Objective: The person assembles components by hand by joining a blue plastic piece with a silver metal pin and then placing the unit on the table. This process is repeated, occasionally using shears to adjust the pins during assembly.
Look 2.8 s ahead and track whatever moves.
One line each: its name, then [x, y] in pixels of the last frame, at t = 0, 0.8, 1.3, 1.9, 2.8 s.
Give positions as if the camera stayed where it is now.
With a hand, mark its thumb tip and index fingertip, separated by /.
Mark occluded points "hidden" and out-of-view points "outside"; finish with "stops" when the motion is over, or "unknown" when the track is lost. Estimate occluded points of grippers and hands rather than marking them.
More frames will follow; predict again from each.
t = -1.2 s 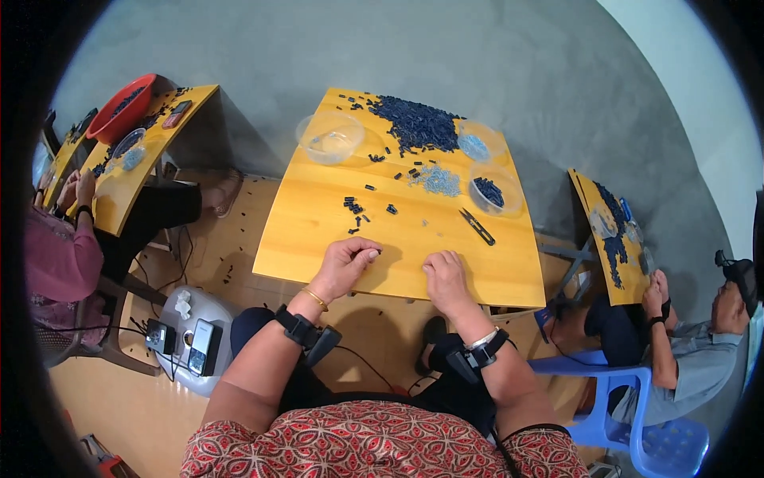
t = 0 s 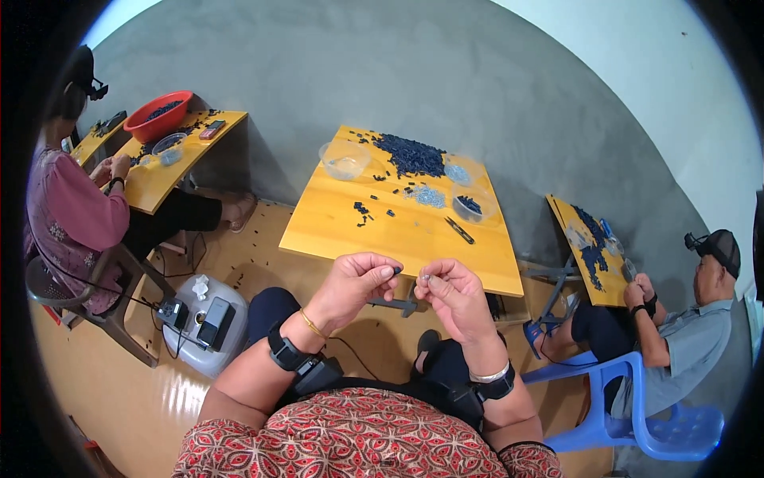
small silver pin: [425, 278] [413, 278] [409, 276] [419, 270] hidden
left hand: [387, 272]/[398, 270] [389, 277]/[402, 277] [394, 281]/[404, 277] [395, 276]/[401, 270] [399, 286]/[402, 280]
right hand: [432, 282]/[426, 274] [420, 283]/[420, 277] [414, 278]/[415, 271] [422, 274]/[424, 269] [418, 280]/[411, 275]

